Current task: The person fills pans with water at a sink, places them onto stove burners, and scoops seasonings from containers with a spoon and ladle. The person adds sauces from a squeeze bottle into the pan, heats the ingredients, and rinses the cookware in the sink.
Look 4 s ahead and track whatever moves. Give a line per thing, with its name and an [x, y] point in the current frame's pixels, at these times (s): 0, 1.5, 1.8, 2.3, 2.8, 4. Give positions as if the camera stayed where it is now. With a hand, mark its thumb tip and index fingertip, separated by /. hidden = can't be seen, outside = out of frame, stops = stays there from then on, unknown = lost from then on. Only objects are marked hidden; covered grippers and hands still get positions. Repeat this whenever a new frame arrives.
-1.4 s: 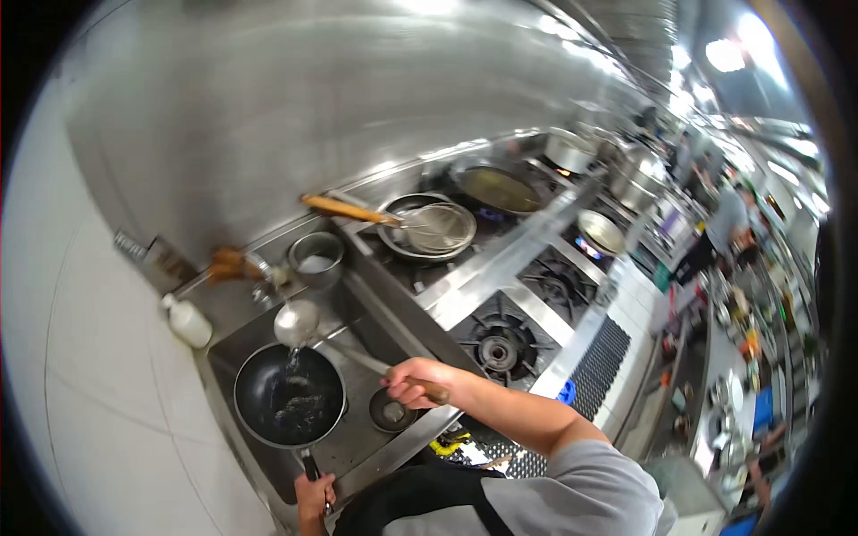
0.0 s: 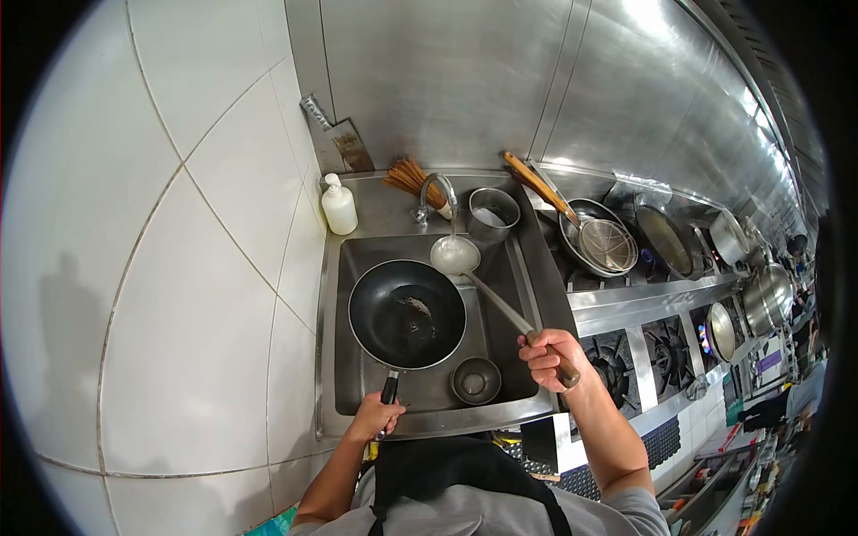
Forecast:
right hand: [539, 338]/[527, 337] [538, 343]/[529, 342] [539, 335]/[529, 335] [546, 328]/[536, 326] [556, 328]/[544, 326] [547, 350]/[538, 347]

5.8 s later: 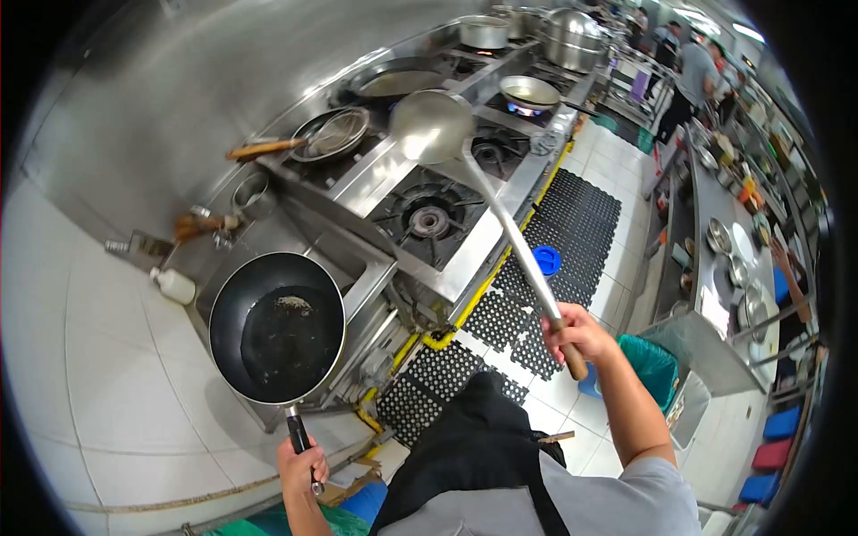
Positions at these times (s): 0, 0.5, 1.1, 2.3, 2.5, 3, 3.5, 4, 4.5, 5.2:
black frying pan: [277, 328] [431, 188] [542, 106] [564, 63] [558, 66] [550, 71] stops
long steel ladle with wooden handle: [507, 224] [638, 320] [673, 248] [654, 114] [645, 101] [633, 91] [618, 106] [567, 71] [549, 88] [551, 93]
left hand: [318, 445]/[310, 440] [465, 292]/[459, 290] [567, 148]/[564, 145] [594, 79]/[591, 79] [590, 80]/[588, 80] [587, 80]/[586, 82] [616, 161]/[618, 168] [636, 199]/[637, 203] [651, 175]/[649, 179] [756, 127]/[762, 125]
right hand: [550, 337]/[544, 325] [642, 364]/[648, 370] [679, 277]/[684, 283] [667, 121]/[672, 124] [659, 108]/[664, 109] [647, 92]/[650, 92] [637, 97]/[638, 95] [595, 77]/[598, 78] [574, 91]/[570, 97] [634, 94]/[633, 99]

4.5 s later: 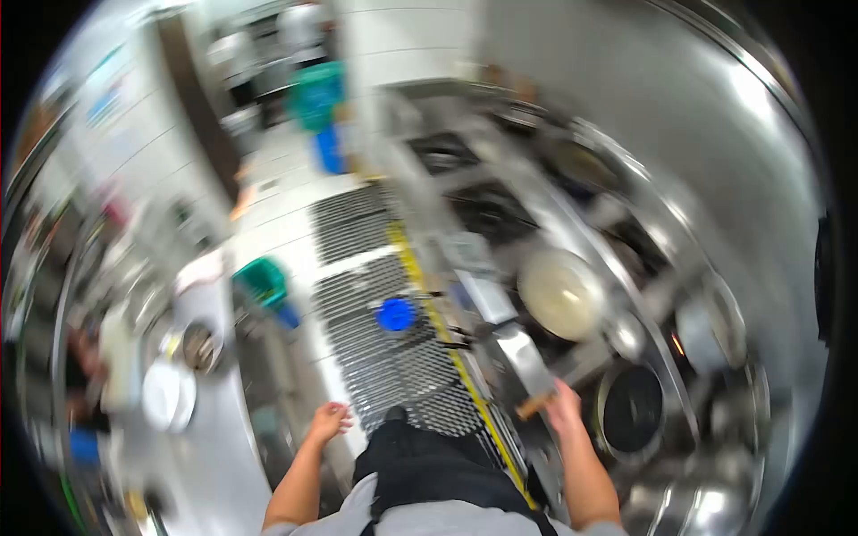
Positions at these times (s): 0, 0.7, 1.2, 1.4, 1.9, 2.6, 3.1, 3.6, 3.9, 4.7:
green stove lighter: hidden hidden [196, 512] [418, 516] [588, 533] [608, 474] [606, 465] [604, 463] [604, 464] [584, 483]
right hand: [554, 378]/[551, 377] [470, 452]/[462, 444] [438, 495]/[431, 463] [445, 530]/[430, 501] outside/[587, 531] [606, 480]/[610, 473] [602, 469]/[608, 462] [601, 468]/[607, 462] [600, 468]/[605, 462] [570, 492]/[583, 482]

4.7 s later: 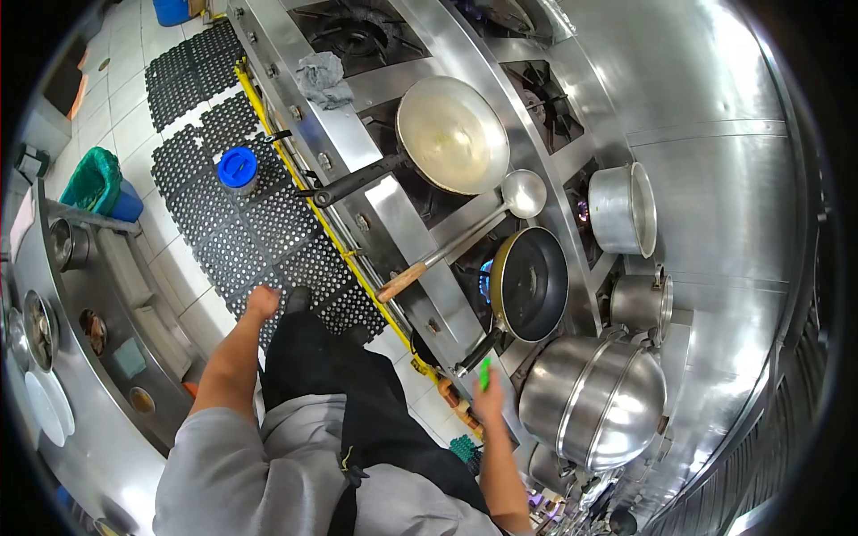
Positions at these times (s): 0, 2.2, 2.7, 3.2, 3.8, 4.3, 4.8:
long steel ladle with wooden handle: [464, 237] [464, 237] [464, 237] [464, 237] [485, 240] [573, 346] [417, 456]

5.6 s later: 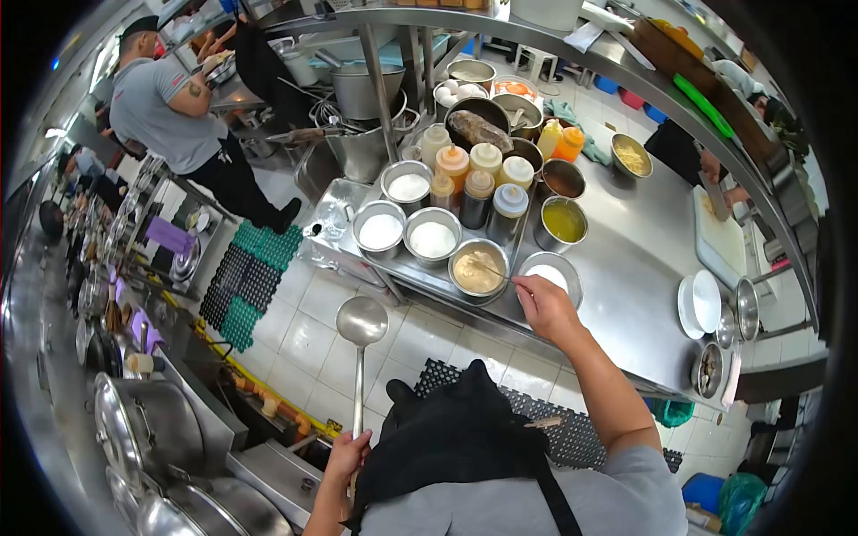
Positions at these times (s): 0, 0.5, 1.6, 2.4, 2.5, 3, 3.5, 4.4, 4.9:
long steel ladle with wooden handle: [359, 395] [341, 391] [357, 388] [360, 384] [360, 384] [359, 382] [360, 378] [346, 390] [351, 384]
small metal spoon: [500, 275] [506, 267] [464, 238] [464, 241] [462, 238] [465, 235] [462, 233] [405, 228] [419, 226]
left hand: [370, 426]/[363, 441] [348, 423]/[339, 435] [365, 440]/[357, 454] [366, 438]/[356, 453] [366, 439]/[356, 453] [365, 437]/[355, 450] [365, 435]/[353, 448] [353, 441]/[346, 454] [355, 437]/[347, 449]
right hand: [521, 282]/[520, 275] [528, 280]/[525, 272] [497, 229]/[490, 232] [494, 231]/[487, 233] [491, 231]/[484, 233] [497, 224]/[489, 227] [497, 222]/[488, 226] [424, 214]/[419, 218] [449, 210]/[443, 215]

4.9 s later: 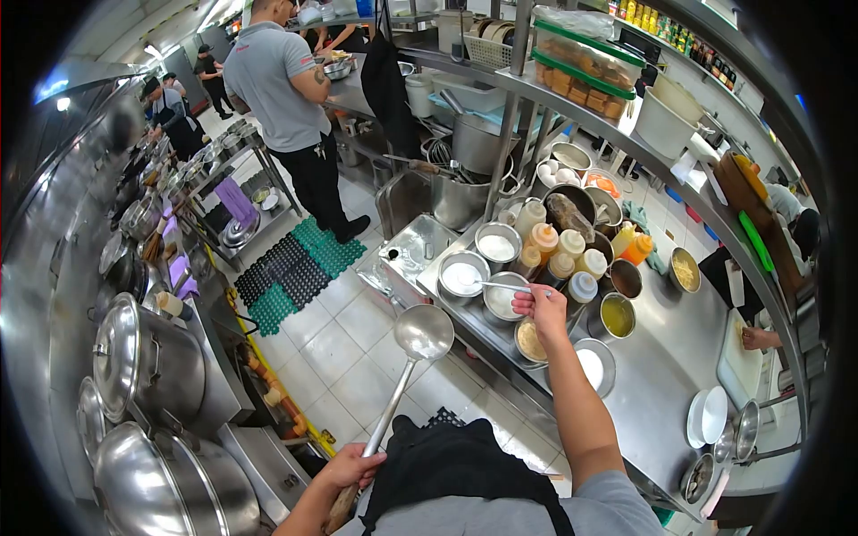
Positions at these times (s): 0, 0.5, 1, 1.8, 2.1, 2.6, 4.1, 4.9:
long steel ladle with wooden handle: [393, 405] [395, 401] [404, 404] [395, 404] [400, 404] [407, 404] [410, 403] [427, 416]
small metal spoon: [504, 285] [493, 290] [490, 283] [498, 283] [496, 288] [576, 334] [565, 352] [567, 358]
right hand: [534, 281]/[527, 283] [531, 289]/[522, 288] [507, 283]/[505, 280] [523, 276]/[517, 278] [531, 285]/[524, 285] [597, 339]/[593, 337] [599, 363]/[590, 361] [603, 367]/[593, 365]

